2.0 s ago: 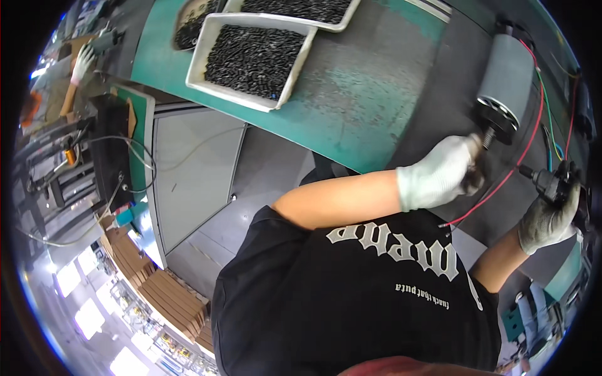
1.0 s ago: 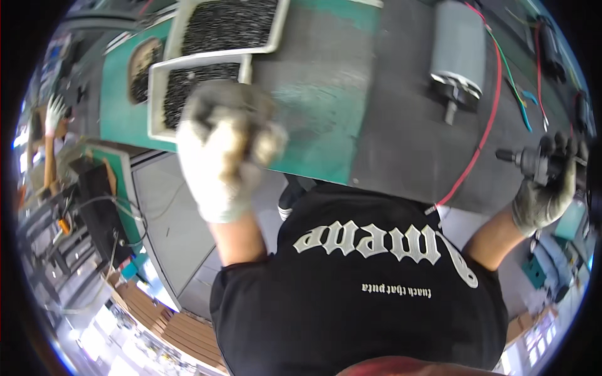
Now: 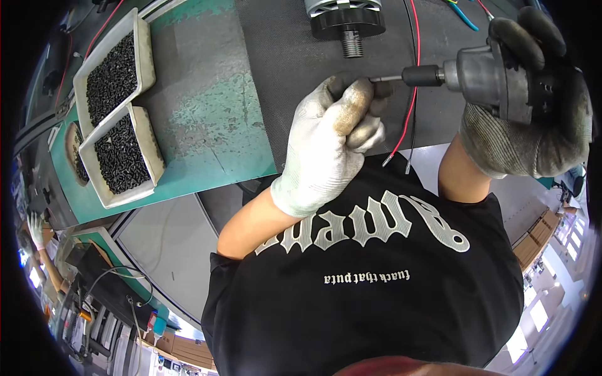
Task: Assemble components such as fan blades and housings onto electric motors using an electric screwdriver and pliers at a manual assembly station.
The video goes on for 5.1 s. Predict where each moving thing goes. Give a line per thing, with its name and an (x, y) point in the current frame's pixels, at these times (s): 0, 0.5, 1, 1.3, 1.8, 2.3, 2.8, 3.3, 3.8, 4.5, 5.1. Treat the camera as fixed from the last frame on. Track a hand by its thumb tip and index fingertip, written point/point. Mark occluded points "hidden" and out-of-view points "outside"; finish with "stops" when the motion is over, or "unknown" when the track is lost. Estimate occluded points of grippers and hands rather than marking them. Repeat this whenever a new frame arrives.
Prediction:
electric screwdriver: (508, 81) (503, 80) (487, 72) (484, 37) (462, 25) hidden hidden hidden hidden hidden hidden
blue-handled pliers: (459, 11) (459, 11) (459, 11) (459, 11) (459, 11) (459, 11) (459, 11) (481, 1) (488, 6) (520, 27) hidden
left hand: (361, 86)/(374, 90) (361, 89)/(367, 94) (348, 75)/(374, 97) (335, 56)/(350, 60) (344, 55)/(357, 56) (361, 53)/(355, 57) (128, 170)/(130, 156) (78, 142)/(75, 140) (78, 138)/(74, 139) (62, 136)/(63, 125) unknown
right hand: (549, 136)/(542, 82) (551, 105)/(549, 64) unknown

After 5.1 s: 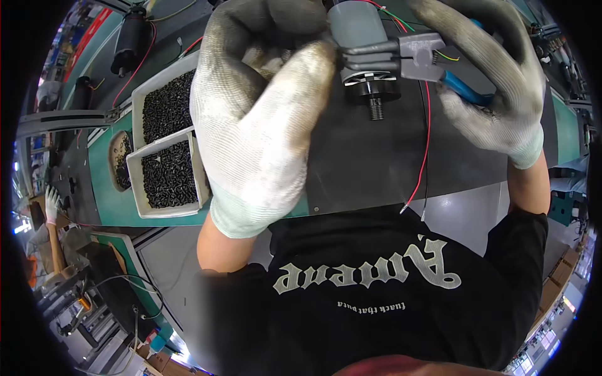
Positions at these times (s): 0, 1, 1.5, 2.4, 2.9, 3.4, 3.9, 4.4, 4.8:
blue-handled pliers: (428, 60) (435, 41) (429, 40) (542, 80) (517, 88) (463, 60) stops
grey electric motor with wires: (363, 49) (363, 49) (363, 49) (421, 73) (433, 84) (440, 111) (425, 28) outside outside
left hand: (297, 65)/(283, 14) (322, 45)/(309, 16) (339, 39)/(323, 12) (444, 137)/outside (442, 163)/(436, 49) (451, 177)/(438, 104) (415, 183)/(432, 99) (269, 211)/(273, 200) (328, 128)/(300, 97)
right hand: (450, 92)/(420, 6) (460, 83)/(422, 4) (454, 77)/(419, 8) (518, 105)/(497, 41) (254, 35)/outside (449, 99)/(461, 67) (426, 30)/(424, 13) outside outside

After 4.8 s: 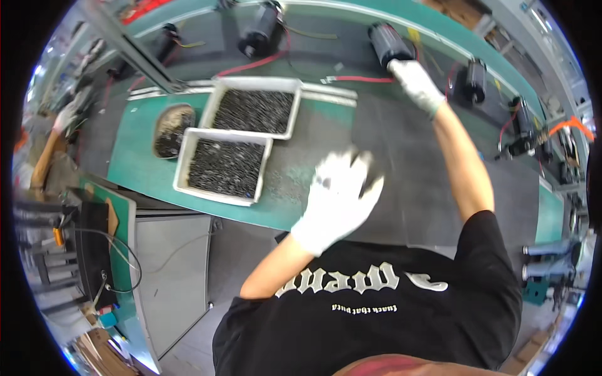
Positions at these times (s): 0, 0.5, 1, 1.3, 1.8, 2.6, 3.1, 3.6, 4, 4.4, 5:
electric screwdriver: (522, 146) (522, 146) (522, 146) (517, 134) (482, 160) (458, 170) (465, 152) (448, 148) (466, 146) (474, 171) (473, 171)
grey electric motor with wires: (389, 45) (396, 112) (393, 124) stops
left hand: (379, 176)/(370, 150) (382, 222)/(375, 207) (235, 93)/(229, 90) (233, 91)/(226, 84) (394, 164)/(406, 160) (404, 186)/(404, 201) (382, 167)/(389, 168) (387, 168)/(395, 167) (398, 167)/(399, 173) (279, 158)/(268, 157) (199, 145)/(191, 144)
right hand: (391, 67)/(394, 76) (392, 172)/(397, 181) (530, 148)/(540, 149) (509, 136)/(508, 128) (541, 183)/(531, 159) (490, 181)/(496, 161) (488, 134)/(492, 124) (459, 130)/(475, 116) (486, 131)/(482, 117) (500, 163)/(495, 152) (489, 164)/(491, 152)

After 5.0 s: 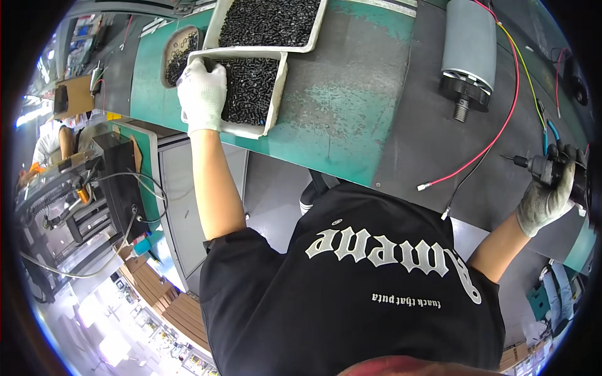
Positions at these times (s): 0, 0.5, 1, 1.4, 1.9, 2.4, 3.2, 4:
electric screwdriver: (557, 173) (554, 182) (570, 206) (556, 193) (561, 155) (532, 118) (552, 152) (582, 211)
left hand: (214, 63)/(205, 64) (236, 80)/(230, 71) (470, 119)/(488, 131) (468, 140)/(475, 141) (449, 101)/(461, 110) (466, 118)/(466, 133) (464, 106)/(466, 118) (310, 77)/(309, 65)

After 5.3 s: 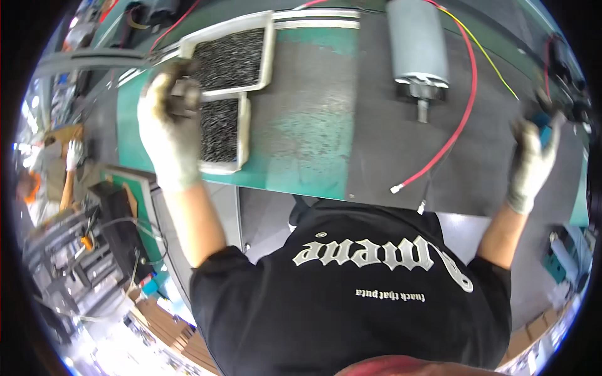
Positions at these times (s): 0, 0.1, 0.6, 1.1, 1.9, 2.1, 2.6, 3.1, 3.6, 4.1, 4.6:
blue-handled pliers: (543, 122) (497, 120) (489, 83) (484, 70) (477, 68) (473, 62) (510, 57) (497, 76) (480, 65) (542, 81) (562, 150)
grey electric motor with wires: (417, 45) (417, 45) (417, 45) (417, 45) (417, 45) (417, 45) (417, 45) (409, 66) (422, 62) (443, 71) (502, 128)
left hand: (182, 83)/(177, 65) (264, 56)/(293, 36) (389, 32)/(431, 27) (387, 28)/(412, 31) (391, 35)/(412, 39) (388, 35)/(409, 39) (415, 67)/(412, 74) (409, 106)/(423, 114) (386, 74)/(370, 78) (497, 45)/outside (484, 186)/(527, 84)
right hand: (529, 121)/(533, 100) (481, 121)/(497, 60) (501, 122)/(503, 36) (498, 107)/(497, 31) (491, 98)/(491, 32) (489, 92)/(485, 23) (498, 62)/(506, 55) (484, 38)/(473, 24) (477, 31)/(463, 22) (535, 104)/(507, 63) (577, 161)/(572, 99)

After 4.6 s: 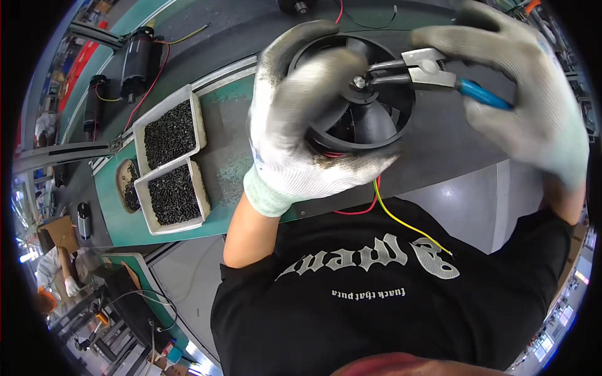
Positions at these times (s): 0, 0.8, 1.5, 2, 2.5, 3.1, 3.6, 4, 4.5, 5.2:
electric screwdriver: (495, 36) (495, 36) (495, 36) (495, 36) (495, 36) (489, 29) (490, 76) (466, 90) (455, 88) (440, 84)
blue-handled pliers: (438, 71) (410, 58) stops
grey electric motor with wires: (353, 96) (357, 87) outside outside outside outside hidden hidden hidden hidden
grey electric motor with wires: (296, 5) (296, 5) (296, 5) (240, 13) (309, 58) (319, 69) stops
left hand: (383, 153)/(343, 46) (354, 48)/(340, 18) (245, 216)/(274, 195) (181, 167)/(181, 158) (156, 124)/(149, 118) (144, 138)/(141, 137) (284, 107)/(314, 93) (328, 116)/(346, 114) (340, 123)/(351, 125) (348, 123)/(351, 117)
right hand: (468, 68)/(426, 15) (337, 160)/(344, 92) outside outside (325, 77)/(333, 52) (473, 32)/(462, 15) (547, 63)/(534, 17) (491, 92)/(507, 41) (452, 64)/(460, 32) (427, 59)/(441, 27)

